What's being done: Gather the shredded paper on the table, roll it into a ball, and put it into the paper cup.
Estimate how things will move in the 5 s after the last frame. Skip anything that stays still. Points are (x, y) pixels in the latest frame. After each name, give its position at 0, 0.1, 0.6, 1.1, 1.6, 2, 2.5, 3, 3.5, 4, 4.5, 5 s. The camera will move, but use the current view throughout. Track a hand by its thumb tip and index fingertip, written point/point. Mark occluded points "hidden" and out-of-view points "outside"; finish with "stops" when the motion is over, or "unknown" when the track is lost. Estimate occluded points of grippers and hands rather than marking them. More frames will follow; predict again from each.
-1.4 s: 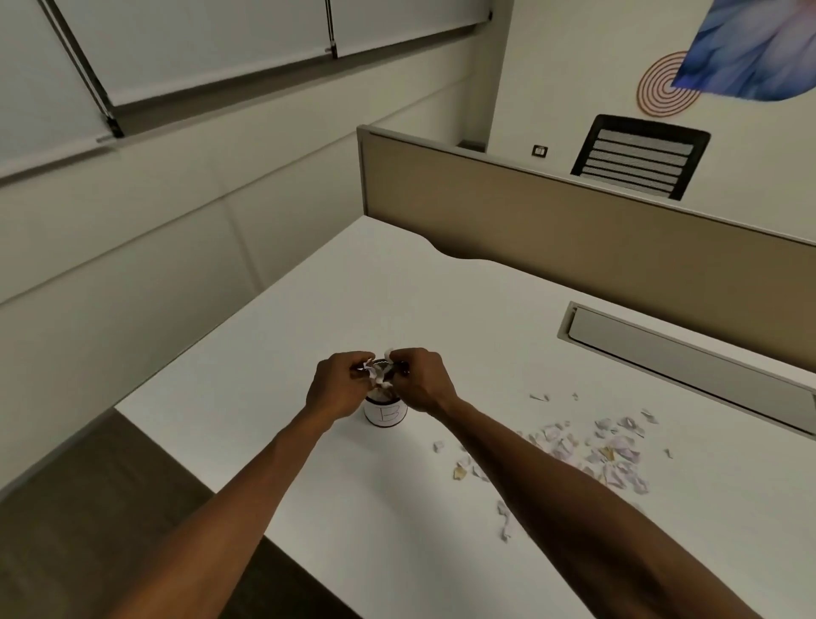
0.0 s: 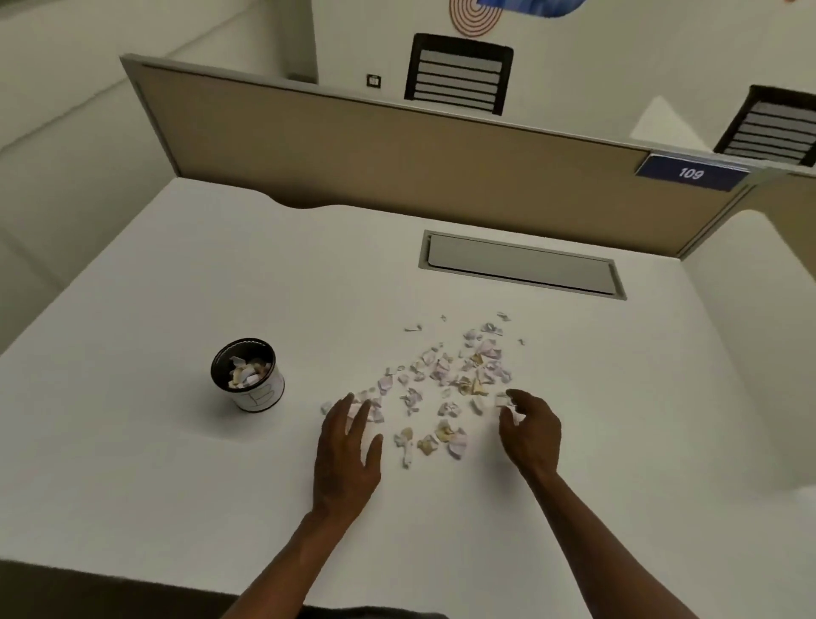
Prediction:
bunch of shredded paper: (436, 437) (436, 437) (436, 437) (443, 433) (428, 445) (429, 446) (476, 433) (464, 434) (467, 440) (474, 445) (471, 438) (466, 444)
left hand: (379, 439)/(367, 404) (377, 443)/(359, 411) (395, 458)/(390, 427) (408, 464)/(401, 430) (408, 465)/(401, 430) (409, 467)/(402, 433) (411, 466)/(403, 428) (452, 462)/(450, 428) (453, 460)/(448, 407) (459, 455)/(463, 396) (467, 457)/(464, 432) (462, 448)/(458, 445)
right hand: (506, 411)/(507, 394) (518, 416)/(518, 395) (492, 419)/(480, 399) (476, 427)/(467, 409) (458, 432)/(453, 428) (431, 454)/(428, 437) (484, 429)/(485, 409) (482, 414)/(477, 399) (510, 425)/(513, 406) (470, 475)/(493, 420) (467, 445)/(473, 428) (467, 444)/(461, 441)

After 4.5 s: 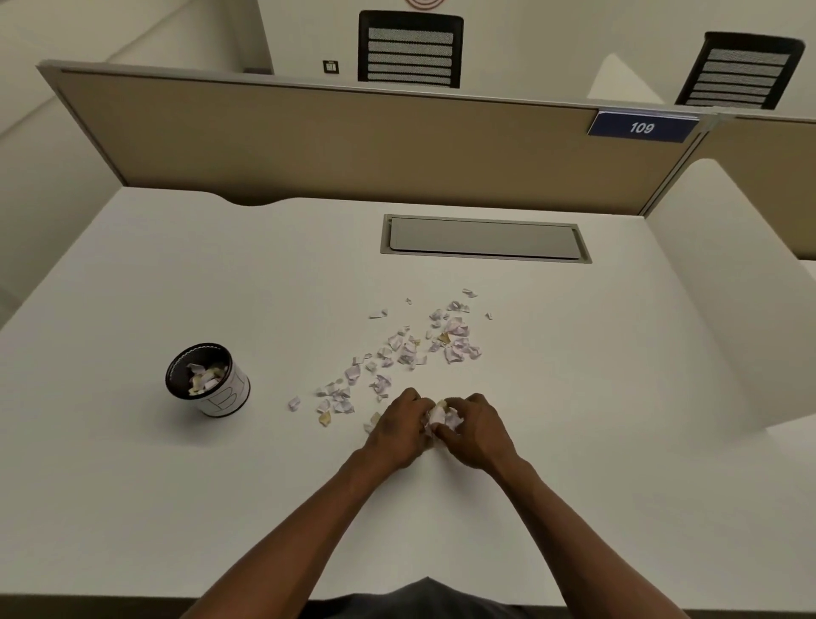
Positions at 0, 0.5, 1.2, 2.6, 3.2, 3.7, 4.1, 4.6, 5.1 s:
bunch of shredded paper: (441, 417) (436, 424) (367, 370) (201, 374) stops
left hand: (437, 436)/(433, 412) (431, 428)/(428, 426) (365, 386)/(361, 372) (186, 377)/(189, 359) (208, 398)/(205, 370) (319, 457)/(318, 429) (390, 482)/(390, 446) (400, 478)/(393, 444) (396, 467)/(381, 432)
right hand: (435, 424)/(442, 407) (435, 423)/(429, 421) (366, 369)/(357, 361) (197, 373)/(182, 367) (215, 397)/(199, 353) (388, 401)/(389, 384) (470, 390)/(475, 374) (496, 328)/(498, 305) (487, 307)/(473, 286)

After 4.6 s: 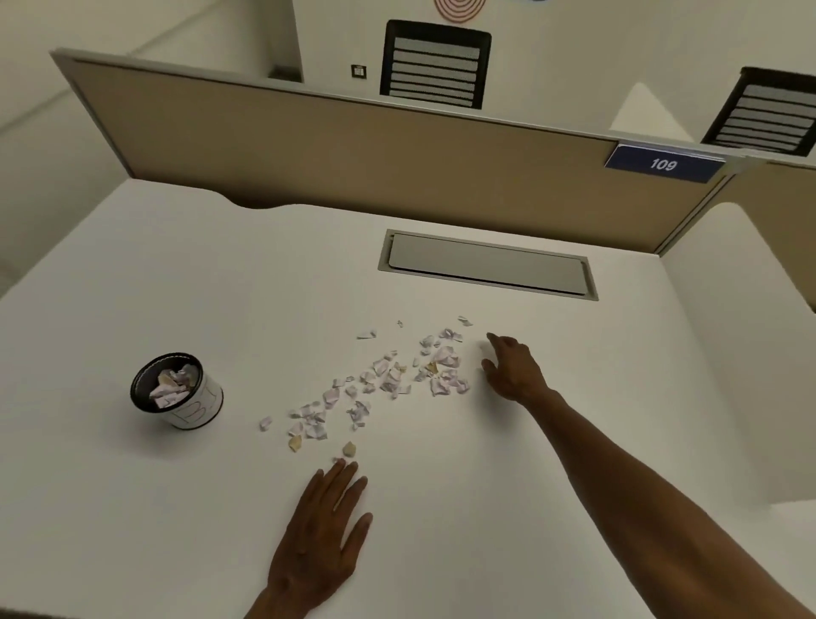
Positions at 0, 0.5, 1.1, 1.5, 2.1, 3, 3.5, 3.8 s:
bunch of shredded paper: (442, 365) (442, 365) (442, 365) (445, 389) (461, 400) stops
left hand: (366, 518)/(363, 479) (362, 505)/(352, 465) (356, 496)/(342, 457) (357, 498)/(345, 460) (400, 482)/(392, 441) (463, 426)/(444, 372) (457, 428)/(443, 371) (469, 417)/(460, 392)
right hand: (487, 363)/(492, 338) (479, 340)/(467, 315) (456, 357)/(454, 336) (445, 394)/(447, 378) (457, 410)/(458, 388) (493, 397)/(486, 385) (480, 435)/(491, 382) (471, 424)/(471, 394)

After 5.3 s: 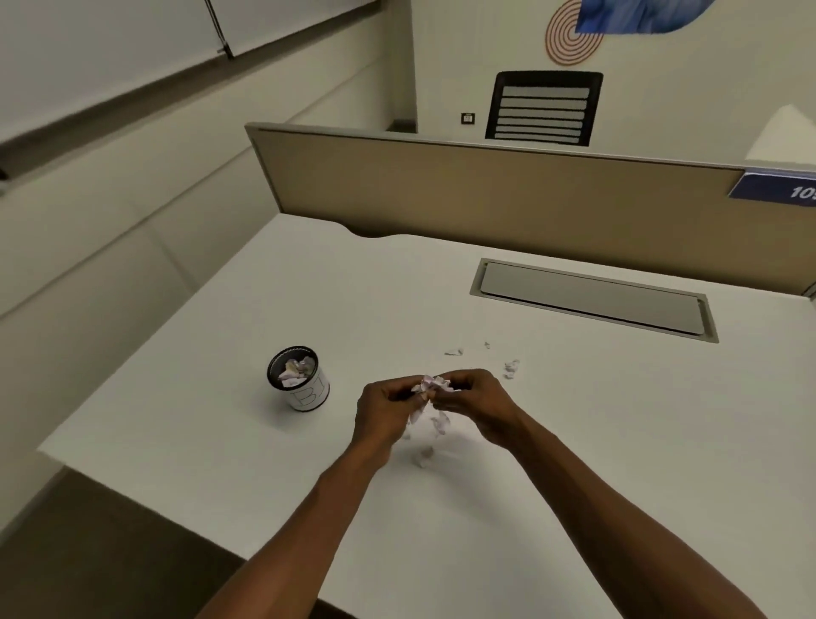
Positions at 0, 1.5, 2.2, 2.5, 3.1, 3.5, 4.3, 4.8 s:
bunch of shredded paper: (431, 388) (294, 370) stops
bunch of shredded paper: hidden hidden (463, 387) (463, 387) (471, 391) (464, 393) (494, 421) (493, 425)
left hand: (429, 395)/(431, 379) (281, 376)/(291, 363) (371, 454)/(376, 437) (390, 489)/(387, 454) (395, 486)/(388, 445) (394, 487)/(389, 448) (394, 487)/(393, 454) (394, 487)/(395, 458)
right hand: (430, 397)/(425, 390) (295, 388)/(293, 368) (455, 406)/(455, 397) (504, 418)/(512, 403) (499, 395)/(493, 376) (467, 405)/(470, 384) (409, 483)/(408, 468) (498, 418)/(501, 406)

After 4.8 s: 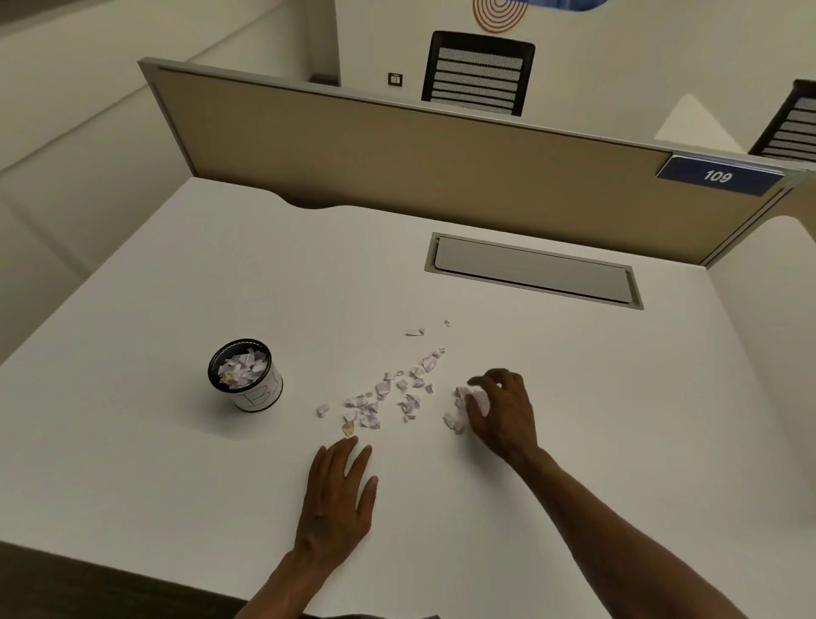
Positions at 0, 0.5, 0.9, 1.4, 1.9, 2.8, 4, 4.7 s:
bunch of shredded paper: (467, 406) (434, 399) (449, 412) (467, 428) (471, 430) (451, 423) (398, 407) (266, 353)
left hand: (370, 480)/(368, 449) (381, 481)/(391, 454) (383, 479)/(392, 453) (450, 454)/(442, 416) (464, 444)/(466, 413) (455, 434)/(452, 433) (399, 414)/(402, 392) (182, 343)/(244, 343)
right hand: (470, 398)/(472, 385) (427, 402)/(432, 381) (454, 421)/(453, 420) (482, 425)/(475, 406) (468, 449)/(475, 413) (456, 434)/(458, 434) (404, 398)/(396, 397) (269, 319)/(263, 340)

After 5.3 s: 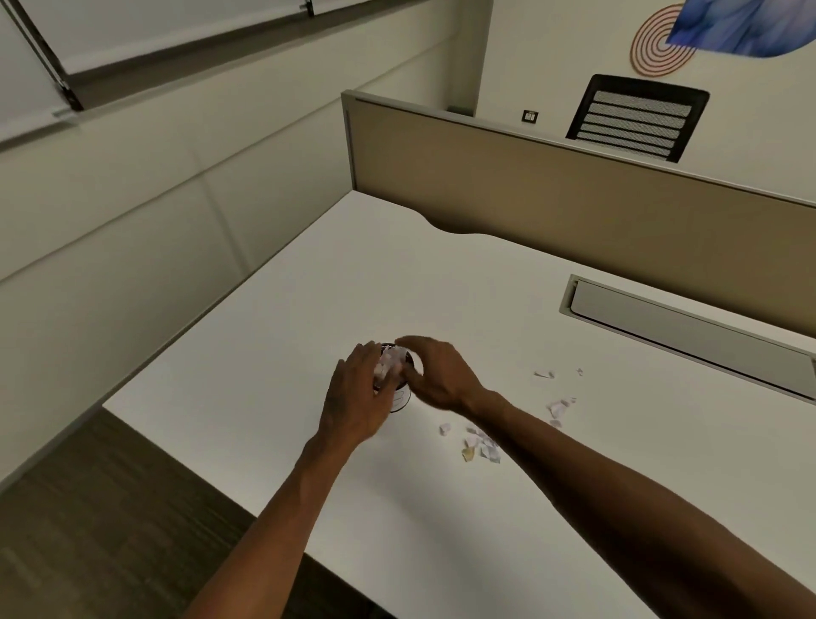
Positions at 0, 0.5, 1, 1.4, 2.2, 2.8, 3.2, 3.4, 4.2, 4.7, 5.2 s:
bunch of shredded paper: (481, 445) (481, 445) (481, 445) (481, 445) (481, 445) (484, 452) (505, 480) (512, 482) (503, 481) (493, 471) (414, 356)
left hand: (395, 361)/(383, 347) (404, 397)/(394, 358) (477, 490)/(468, 439) (481, 517)/(471, 472) (468, 456)/(456, 415) (482, 488)/(483, 451) (471, 491)/(466, 453) (487, 496)/(484, 458) (499, 491)/(499, 478) (491, 483)/(494, 468) (412, 368)/(410, 350)
right hand: (404, 360)/(398, 345) (398, 412)/(385, 361) (567, 471)/(569, 452) (570, 504)/(565, 506) (524, 475)/(511, 455) (497, 461)/(478, 428) (556, 495)/(523, 459) (572, 504)/(550, 471) (514, 497)/(512, 470) (495, 477)/(497, 466) (414, 369)/(414, 352)

